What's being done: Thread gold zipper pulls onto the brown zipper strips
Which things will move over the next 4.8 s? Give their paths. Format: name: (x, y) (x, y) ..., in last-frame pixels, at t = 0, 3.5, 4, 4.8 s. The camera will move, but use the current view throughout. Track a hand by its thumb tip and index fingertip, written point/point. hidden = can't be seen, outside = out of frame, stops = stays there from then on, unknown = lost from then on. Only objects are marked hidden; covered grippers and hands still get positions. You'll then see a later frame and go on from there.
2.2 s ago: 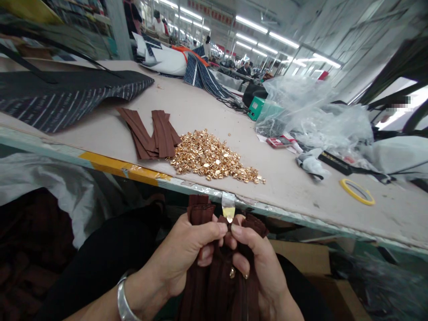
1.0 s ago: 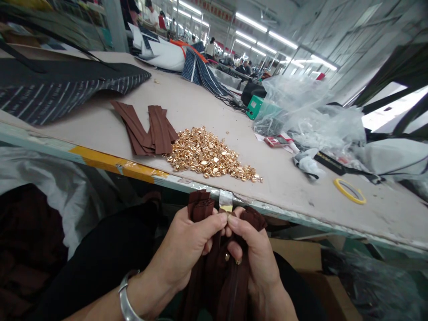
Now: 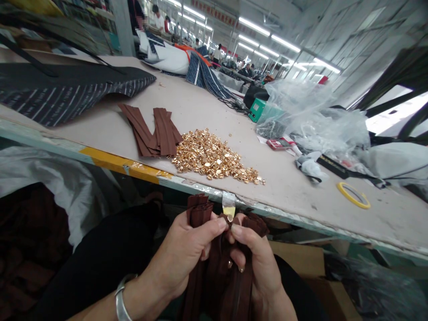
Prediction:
bunch of brown zipper strips: (197, 253) (212, 243) (207, 235) (199, 223)
left hand: (229, 219)/(219, 234) (242, 255)/(226, 261) unknown
right hand: (234, 226)/(234, 239) (322, 214)/(311, 204) (216, 127)/(216, 124) (224, 151)/(222, 157)

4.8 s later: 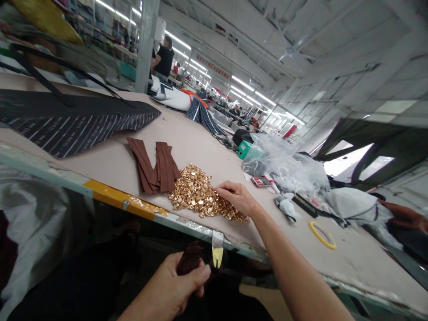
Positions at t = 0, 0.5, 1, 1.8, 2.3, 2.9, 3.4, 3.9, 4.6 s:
bunch of brown zipper strips: (189, 266) (186, 273) (187, 270) (185, 277) (184, 277) (182, 279) (174, 281) (164, 290) (176, 311)
left hand: (215, 263)/(203, 277) (212, 256)/(210, 258) (212, 242)/(208, 250) (211, 238)/(209, 246) (209, 241)/(209, 240) (209, 243)/(208, 238) (202, 244)/(202, 244) (193, 253)/(194, 253) (209, 280)/(206, 288)
right hand: (216, 190)/(214, 195) (221, 210)/(215, 208) (223, 224)/(217, 221) (234, 235)/(233, 224) (238, 195)/(226, 194) (249, 211)/(235, 208) (224, 231)/(221, 223) (204, 233)/(202, 237) (218, 275)/(214, 272)

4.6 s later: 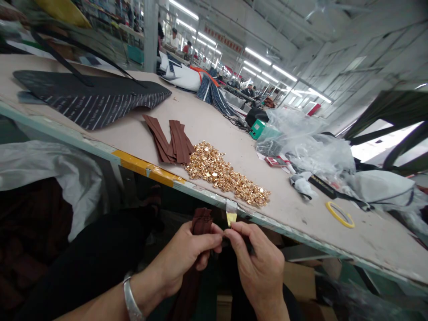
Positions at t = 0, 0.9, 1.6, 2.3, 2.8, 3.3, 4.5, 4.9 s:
bunch of brown zipper strips: (197, 254) (212, 259) (204, 255) (203, 247) (206, 244) (208, 243) (213, 215) (212, 225)
brown zipper strip: hidden hidden (222, 271) (225, 263) (225, 259) (227, 258) (235, 222) (230, 241)
gold zipper pull: (227, 230) (232, 219) (232, 219) (232, 219) (232, 219) (232, 219) hidden hidden
left hand: (224, 235)/(221, 241) (250, 274)/(235, 259) (230, 225)/(221, 240) (231, 226)/(220, 235) (233, 225)/(221, 233) (234, 220)/(225, 232) (239, 213)/(231, 216) (238, 213)/(230, 226)
right hand: (232, 231)/(229, 229) (220, 250)/(227, 261) (232, 253)/(227, 255) (243, 228)/(243, 244) (238, 225)/(241, 241) (236, 220)/(236, 236) (239, 208)/(231, 203) (238, 211)/(230, 209)

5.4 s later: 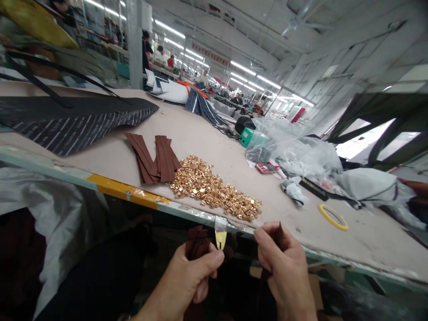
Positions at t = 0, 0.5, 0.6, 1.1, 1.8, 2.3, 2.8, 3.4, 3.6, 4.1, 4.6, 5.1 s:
bunch of brown zipper strips: (197, 254) (195, 256) (194, 259) (190, 272) (200, 277) (197, 285) (189, 279) (192, 288) (190, 287) (191, 277) (194, 275) (198, 265)
brown zipper strip: (276, 251) (237, 235) (235, 236) (243, 268) (247, 284) (244, 287) (248, 287) (250, 283) (242, 281) (237, 281) (236, 279) (241, 272)
brown zipper strip: hidden hidden hidden hidden hidden (213, 301) (208, 304) (212, 308) (212, 304) (212, 299) (211, 294) (219, 272)
gold zipper pull: hidden hidden hidden (218, 252) (223, 243) stops
left hand: (227, 250)/(217, 266) (219, 249)/(212, 258) (219, 250)/(212, 258) (217, 257)/(209, 264) (235, 292)/(225, 282) (222, 260)/(219, 275) (217, 242)/(212, 260) (222, 255)/(212, 266) (219, 251)/(214, 265) (222, 252)/(211, 264) (225, 247)/(218, 259) (225, 244)/(222, 257)
right hand: (255, 227)/(256, 233) (224, 211)/(229, 217) (226, 211)/(231, 218) (222, 254)/(220, 252) (217, 267)/(216, 259) (223, 264)/(229, 280) (227, 260)/(225, 260) (224, 264)/(226, 263) (226, 258)/(224, 267) (226, 254)/(232, 263) (224, 248)/(229, 259) (228, 239)/(229, 253)

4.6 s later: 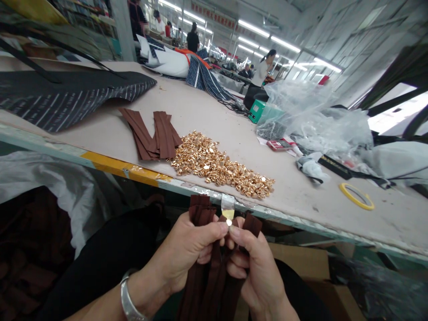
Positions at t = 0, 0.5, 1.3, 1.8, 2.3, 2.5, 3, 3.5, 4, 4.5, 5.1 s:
bunch of brown zipper strips: (198, 251) (202, 242) (210, 242) (205, 241) (198, 250) (199, 252) (195, 252) (197, 253) (201, 261) (208, 260) (197, 255)
brown zipper strip: (243, 257) (249, 250) hidden hidden hidden hidden hidden hidden hidden hidden hidden
brown zipper strip: (217, 270) (224, 249) (237, 268) hidden hidden hidden hidden hidden hidden hidden hidden
gold zipper pull: hidden hidden hidden hidden (229, 230) (228, 232) (225, 226) (226, 224) (229, 218) stops
left hand: (231, 225)/(223, 236) (231, 222)/(228, 234) (247, 239)/(235, 243) (231, 230)/(224, 235) (228, 226)/(222, 234) (230, 229)/(222, 236) (227, 228)/(220, 230) (226, 233)/(217, 237) (239, 273)/(229, 257) (255, 287)/(242, 269) (229, 235)/(218, 244)
right hand: (230, 226)/(236, 237) (235, 217)/(236, 230) (239, 210)/(232, 219) (238, 192)/(242, 194) (234, 228)/(230, 232) (231, 239)/(227, 240) (231, 231)/(224, 225) (229, 227)/(224, 222) (227, 247)/(226, 237) (222, 257)/(223, 253) (228, 244)/(226, 239)

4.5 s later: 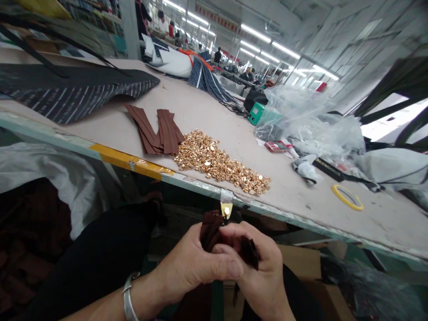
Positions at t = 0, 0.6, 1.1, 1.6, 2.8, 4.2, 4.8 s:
bunch of brown zipper strips: (209, 244) (198, 241) (198, 250) (197, 243) (197, 234) (202, 228) (209, 231)
brown zipper strip: hidden (212, 265) (217, 267) (221, 265) (219, 258) (218, 245) (235, 253)
left hand: (250, 266)/(239, 254) (228, 224)/(217, 233) (227, 224)/(217, 233) (227, 218)/(216, 226) (225, 217)/(216, 221) (229, 204)/(218, 225) (240, 232)/(227, 232)
right hand: (221, 245)/(222, 240) (227, 233)/(225, 230) (231, 236)/(229, 233) (235, 220)/(240, 232) (230, 216)/(237, 226) (232, 200)/(234, 213) (233, 209)/(225, 214)

